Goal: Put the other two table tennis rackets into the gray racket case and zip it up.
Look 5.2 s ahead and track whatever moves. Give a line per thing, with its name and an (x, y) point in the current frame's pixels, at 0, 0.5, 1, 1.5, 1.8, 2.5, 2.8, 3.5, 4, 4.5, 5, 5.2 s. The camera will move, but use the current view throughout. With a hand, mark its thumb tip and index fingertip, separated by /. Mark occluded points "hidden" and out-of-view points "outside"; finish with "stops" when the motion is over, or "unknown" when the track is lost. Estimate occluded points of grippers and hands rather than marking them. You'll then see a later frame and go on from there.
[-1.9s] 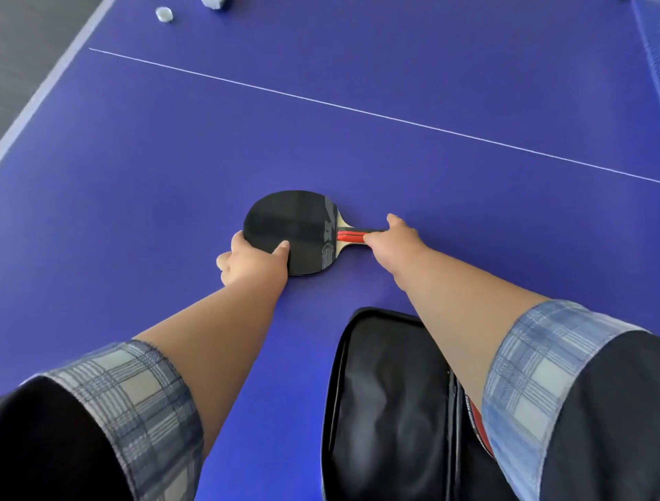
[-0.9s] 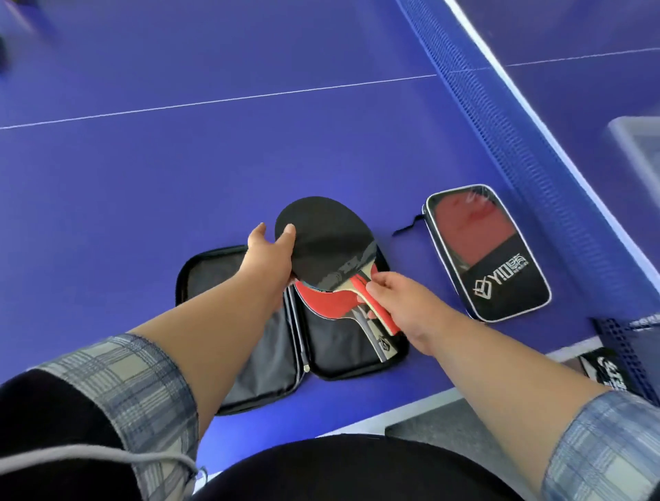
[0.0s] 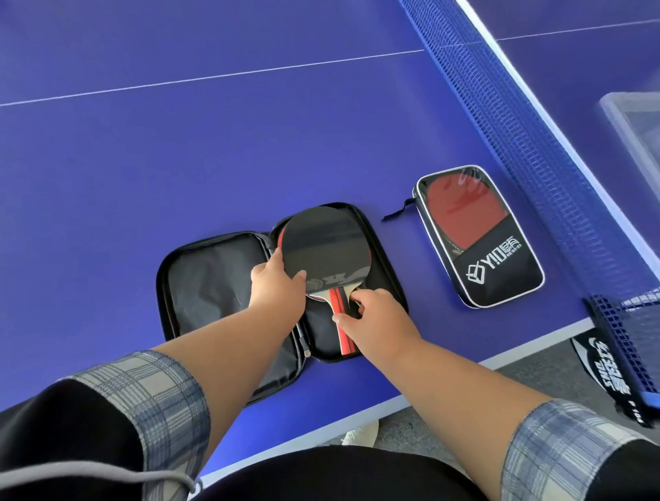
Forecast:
gray racket case: (284, 300) (284, 300) (284, 300) (284, 300) (288, 301) (342, 261) (338, 266) (340, 260) (283, 306) (277, 304) stops
left hand: (297, 267)/(288, 252) (299, 264)/(285, 254) (273, 282)/(266, 260) (208, 361)/(149, 363) (191, 374)/(204, 368) (339, 294)/(337, 273) (339, 274)/(350, 248) (330, 267)/(330, 236) (300, 273)/(293, 242) (295, 270)/(294, 247) (309, 296)/(311, 263) (308, 297)/(310, 262)
right hand: (334, 313)/(349, 312) (331, 296)/(353, 254) (311, 283)/(308, 245) (277, 334)/(278, 281) (248, 374)/(251, 306) (407, 294)/(407, 297) (412, 296)/(413, 304) (367, 297)/(370, 295) (334, 321)/(335, 323) (338, 366)/(350, 366) (352, 365)/(361, 384) (368, 364)/(377, 382)

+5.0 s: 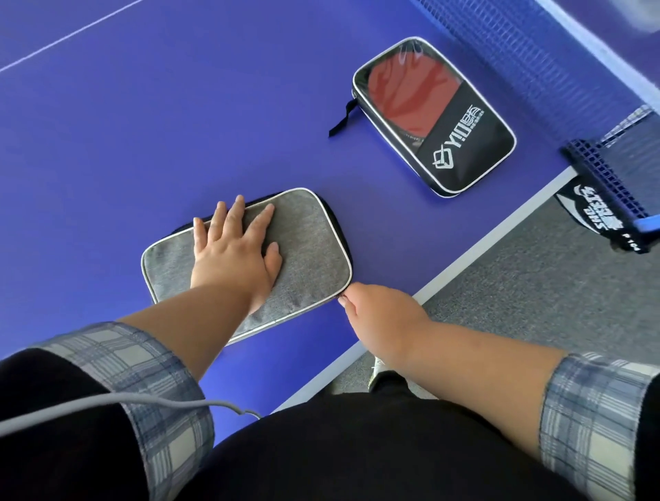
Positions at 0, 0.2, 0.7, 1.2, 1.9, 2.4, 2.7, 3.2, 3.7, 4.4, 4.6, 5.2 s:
gray racket case: (247, 267) (244, 264) (255, 270) (255, 279) (262, 272) (299, 264) (330, 257) (325, 261) (322, 247) (314, 238) (313, 238) (304, 245)
left hand: (273, 242)/(265, 207) (272, 243)/(264, 207) (275, 241)/(267, 207) (274, 245)/(266, 212) (275, 242)/(252, 202) (251, 241)/(212, 236) (260, 225)/(235, 229) (263, 194)/(269, 198) (197, 266)/(205, 268) (246, 336)/(248, 345) (275, 350)/(279, 358) (250, 334)/(247, 334)
right hand: (342, 295)/(358, 309) (358, 288)/(372, 301) (378, 235)/(376, 240) (324, 176)/(322, 179) (253, 185)/(254, 183) (265, 211)/(266, 178) (276, 218)/(277, 190) (272, 228)/(273, 191) (263, 229)/(263, 198) (256, 296)/(234, 250) (257, 297)/(235, 251) (340, 211)/(351, 174)

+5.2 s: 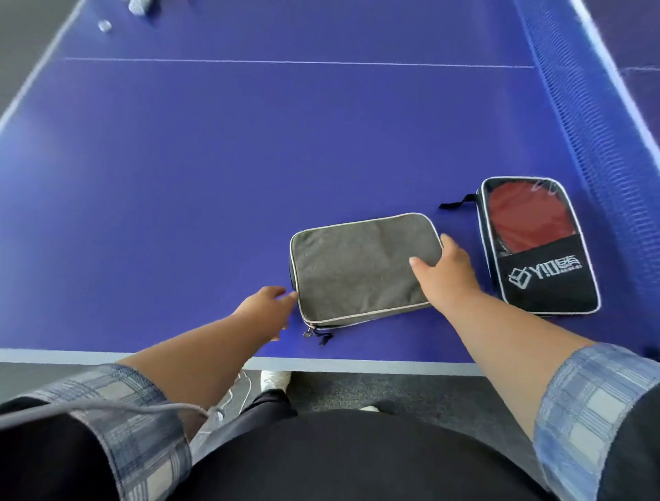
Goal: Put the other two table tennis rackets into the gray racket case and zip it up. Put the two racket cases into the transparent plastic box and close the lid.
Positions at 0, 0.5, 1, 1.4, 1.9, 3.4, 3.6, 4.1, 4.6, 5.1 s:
gray racket case: (366, 271) (386, 274) (539, 284) (561, 248) (547, 241) hidden hidden hidden outside outside
black racket case with clear window: (537, 246) (537, 246) (537, 246) hidden hidden hidden hidden outside outside outside
left hand: (293, 291)/(288, 293) (324, 268)/(311, 263) (478, 209)/(470, 198) (533, 176)/(533, 166) (560, 173)/(518, 176) unknown
right hand: (412, 258)/(437, 240) (441, 288)/(460, 280) (600, 323)/(567, 333) (592, 289)/(568, 307) (570, 276)/(545, 300) unknown

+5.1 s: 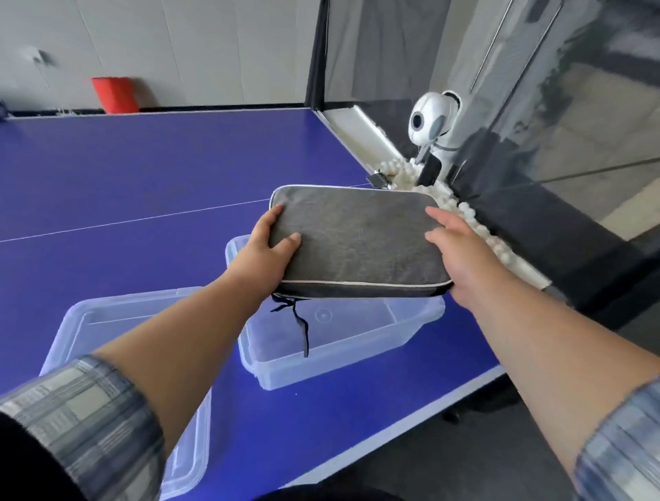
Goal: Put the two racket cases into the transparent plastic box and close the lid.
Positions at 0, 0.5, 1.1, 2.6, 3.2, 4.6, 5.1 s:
gray racket case: (359, 239) (322, 278) (328, 298) stops
black racket case with clear window: (285, 420) (330, 318) hidden hidden hidden hidden hidden
transparent plastic box lid: (129, 362) (129, 362) (129, 362) (113, 367) (150, 287) (332, 262) (344, 278)
left hand: (296, 230)/(282, 201) (271, 284)/(263, 273) (288, 313)/(267, 301) (132, 452)/(156, 415) (232, 330)/(235, 317) (427, 264)/(419, 238) (432, 264)/(422, 249)
right hand: (427, 234)/(421, 206) (356, 257)/(357, 251) (348, 284)/(357, 271) (160, 421)/(170, 411) (239, 312)/(234, 308) (404, 235)/(397, 225) (401, 232)/(394, 214)

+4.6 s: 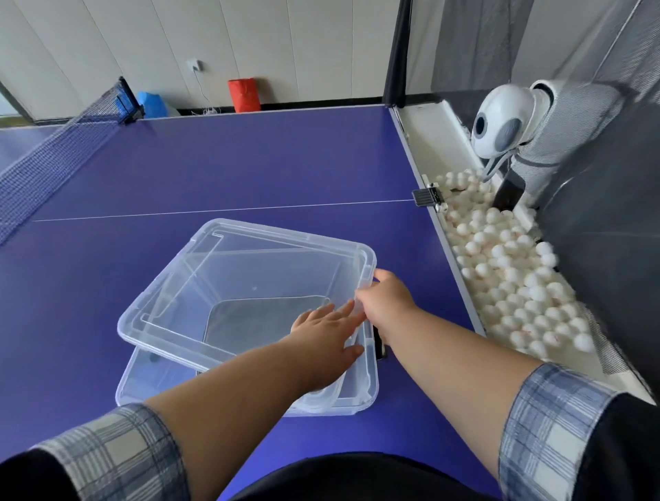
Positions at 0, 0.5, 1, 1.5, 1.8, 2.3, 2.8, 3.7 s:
transparent plastic box lid: (253, 305) (262, 326) (255, 326) (248, 325) stops
left hand: (361, 341)/(370, 300) (378, 339)/(383, 314) (349, 336)/(358, 311) (347, 331)/(350, 295) (348, 328)/(349, 296) (302, 324)/(308, 290) (166, 324)/(153, 316) (166, 330)/(168, 309)
right hand: (360, 290)/(367, 272) (366, 283)/(373, 256) (355, 290)/(390, 289) (379, 280)/(372, 292) (373, 283)/(373, 291) (323, 309)/(343, 276) (166, 311)/(195, 277) (187, 299)/(209, 271)

